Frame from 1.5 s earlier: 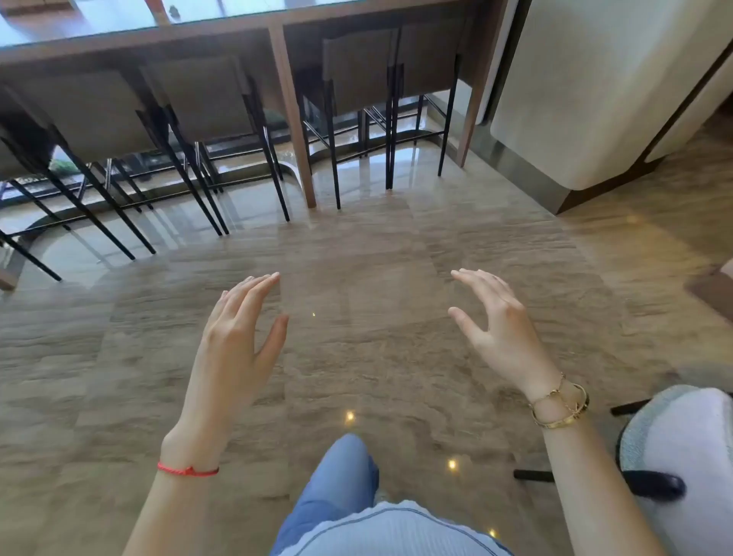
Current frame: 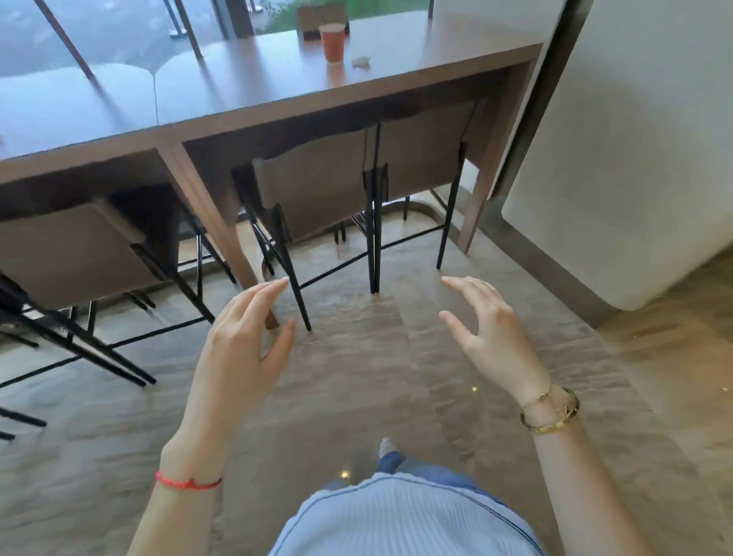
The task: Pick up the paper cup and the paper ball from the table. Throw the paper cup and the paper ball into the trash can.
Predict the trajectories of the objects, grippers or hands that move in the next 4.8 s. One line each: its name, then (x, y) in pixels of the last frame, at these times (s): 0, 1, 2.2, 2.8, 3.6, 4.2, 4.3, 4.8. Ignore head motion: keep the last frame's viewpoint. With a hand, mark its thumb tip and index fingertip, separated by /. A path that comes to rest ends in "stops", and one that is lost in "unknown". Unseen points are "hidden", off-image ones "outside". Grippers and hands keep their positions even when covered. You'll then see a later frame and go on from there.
red paper cup: (332, 42) (332, 42) (333, 35) (284, 50) (169, 257) outside outside outside
white crumpled paper ball: (362, 62) (362, 62) (360, 56) (326, 62) (182, 201) (48, 473) outside outside
left hand: (292, 324)/(284, 282) (305, 52)/(300, 32) (340, 43)/(319, 25) (303, 61)/(274, 46) (206, 243)/(164, 254) (163, 514)/outside outside unknown
right hand: (443, 312)/(444, 278) (379, 54)/(378, 37) (362, 49)/(361, 51) (331, 57)/(328, 54) (193, 191)/(179, 189) (53, 446)/(36, 464) outside outside

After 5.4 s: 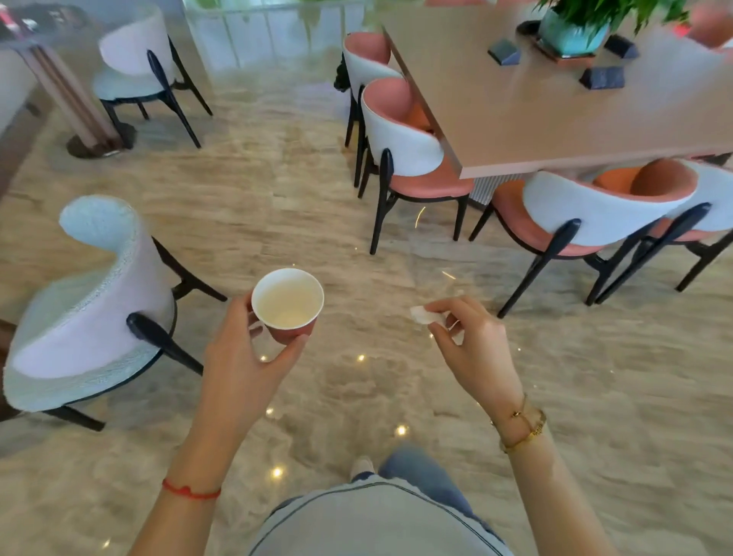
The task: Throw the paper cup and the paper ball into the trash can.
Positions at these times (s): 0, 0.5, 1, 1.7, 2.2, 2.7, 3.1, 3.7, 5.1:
red paper cup: (287, 304) (322, 145) (301, 72) outside outside outside outside outside hidden
white crumpled paper ball: (424, 314) (410, 168) (365, 83) (312, 17) outside outside outside outside hidden
left hand: (310, 340)/(272, 294) (336, 169)/(311, 137) (316, 85)/(291, 69) (270, 9)/outside outside outside outside outside outside
right hand: (436, 326)/(429, 311) (418, 176)/(414, 165) (372, 86)/(368, 80) (317, 19)/(313, 14) outside outside outside outside outside

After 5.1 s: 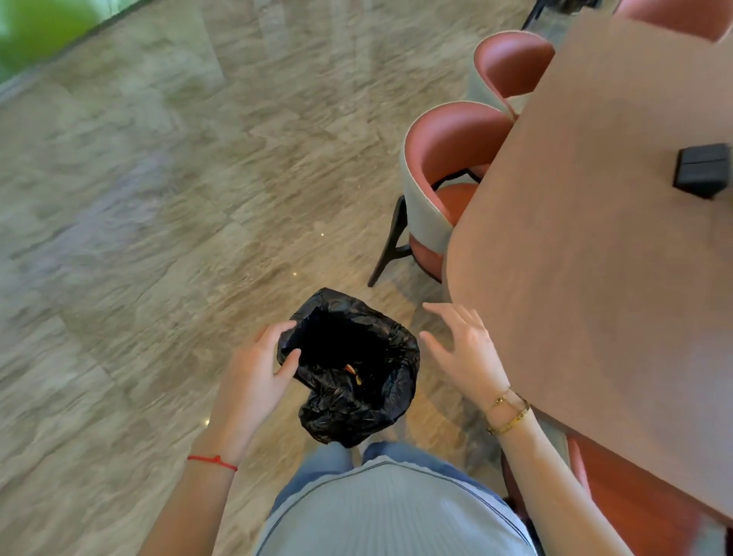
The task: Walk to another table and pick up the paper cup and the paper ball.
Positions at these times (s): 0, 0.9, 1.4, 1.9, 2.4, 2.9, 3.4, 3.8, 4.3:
left hand: (299, 352)/(295, 324) outside outside unknown
right hand: (424, 332)/(425, 305) outside unknown

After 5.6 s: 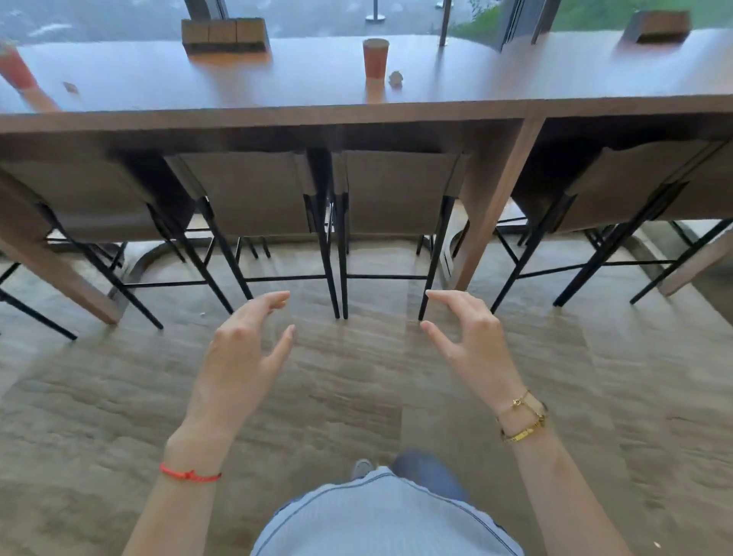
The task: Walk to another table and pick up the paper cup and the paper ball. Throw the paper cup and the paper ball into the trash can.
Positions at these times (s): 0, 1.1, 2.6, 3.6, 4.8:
red paper cup: (376, 58) (376, 58) (370, 72) (425, 167) outside
white crumpled paper ball: (395, 79) (395, 79) (432, 92) (482, 235) outside
left hand: (293, 332)/(287, 297) (362, 72)/(353, 49) (379, 87)/(368, 59) (413, 180)/(427, 151) outside
right hand: (424, 324)/(427, 294) (411, 75)/(413, 65) (431, 89)/(431, 82) (475, 235)/(484, 223) outside

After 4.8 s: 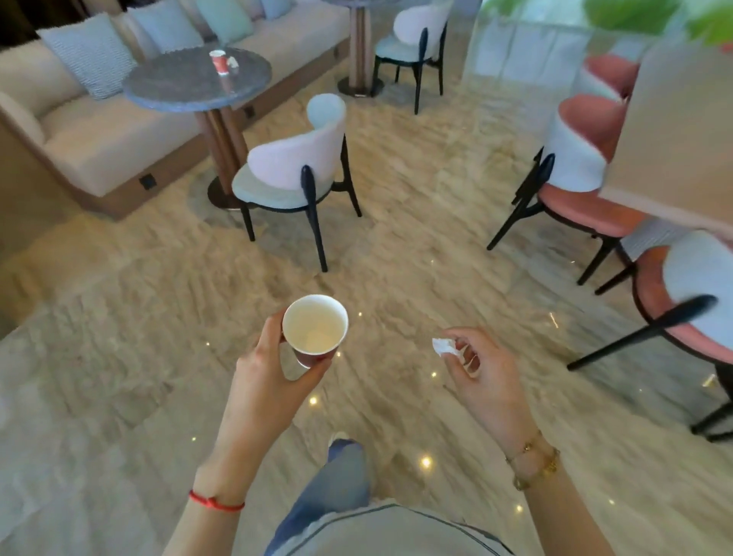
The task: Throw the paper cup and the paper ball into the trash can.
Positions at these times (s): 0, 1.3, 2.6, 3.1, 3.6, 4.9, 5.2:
red paper cup: (315, 329) (463, 52) outside outside outside outside outside
white crumpled paper ball: (444, 346) (511, 93) (552, 19) outside outside (640, 18) hidden
left hand: (331, 363)/(299, 317) (461, 78)/(458, 56) (520, 6)/outside outside outside (636, 11)/(640, 10) outside
right hand: (444, 357)/(441, 338) (509, 98)/(511, 91) (551, 22)/(554, 18) outside outside (651, 15)/(655, 18) (659, 2)/(664, 3)

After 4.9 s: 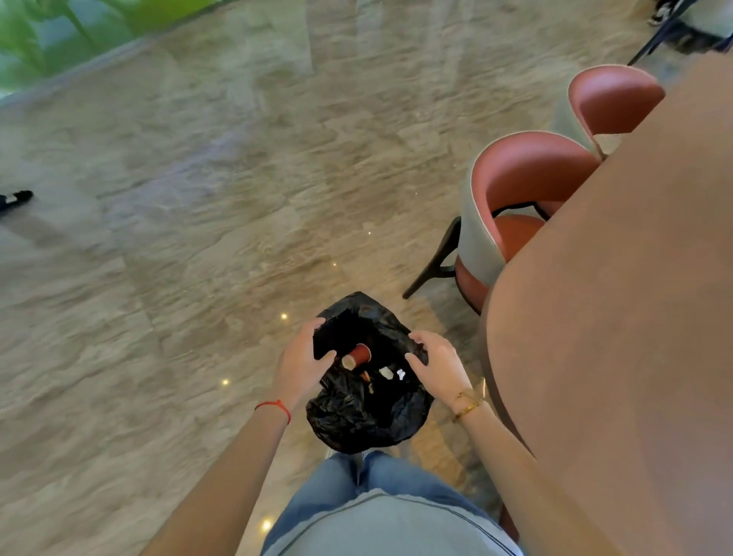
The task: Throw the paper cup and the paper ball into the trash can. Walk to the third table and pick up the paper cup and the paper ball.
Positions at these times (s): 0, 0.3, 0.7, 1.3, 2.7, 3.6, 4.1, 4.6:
left hand: (336, 351)/(322, 320) (314, 347)/(310, 322) (313, 362)/(312, 335) outside/(384, 552) unknown
right hand: (407, 353)/(411, 334) (416, 346)/(418, 322) (449, 375)/(455, 347) outside unknown

